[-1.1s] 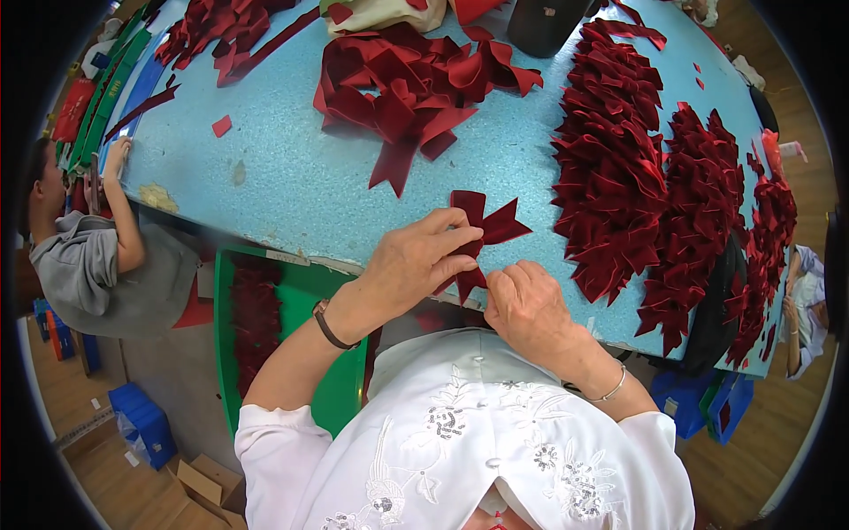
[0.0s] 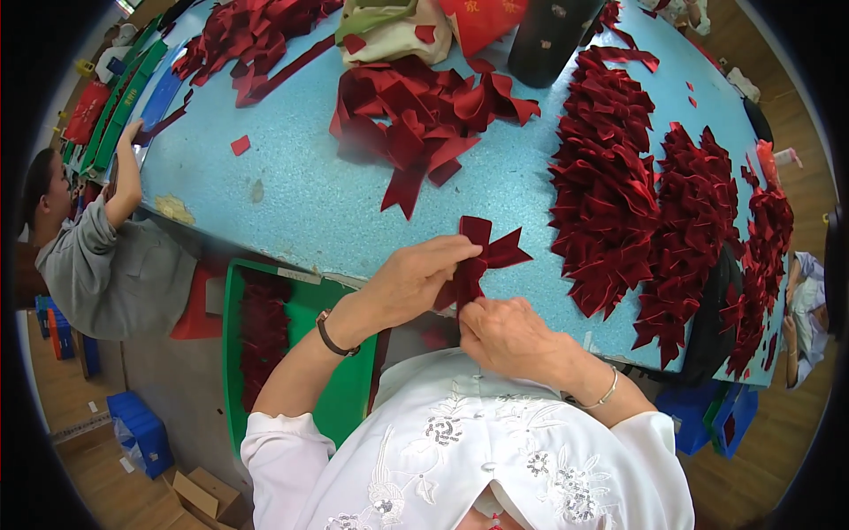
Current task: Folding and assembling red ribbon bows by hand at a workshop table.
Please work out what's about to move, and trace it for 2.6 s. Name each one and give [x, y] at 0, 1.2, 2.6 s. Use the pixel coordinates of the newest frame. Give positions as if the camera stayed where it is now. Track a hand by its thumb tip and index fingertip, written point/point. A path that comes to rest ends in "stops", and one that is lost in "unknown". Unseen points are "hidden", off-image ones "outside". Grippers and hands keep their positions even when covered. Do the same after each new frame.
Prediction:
dark red ribbon bow: [475, 262] [481, 268] [435, 230]
left hand: [446, 266]/[476, 247] [475, 291]/[458, 259] [442, 238]/[442, 230]
right hand: [475, 326]/[476, 324] [511, 321]/[516, 321] [478, 257]/[463, 261]

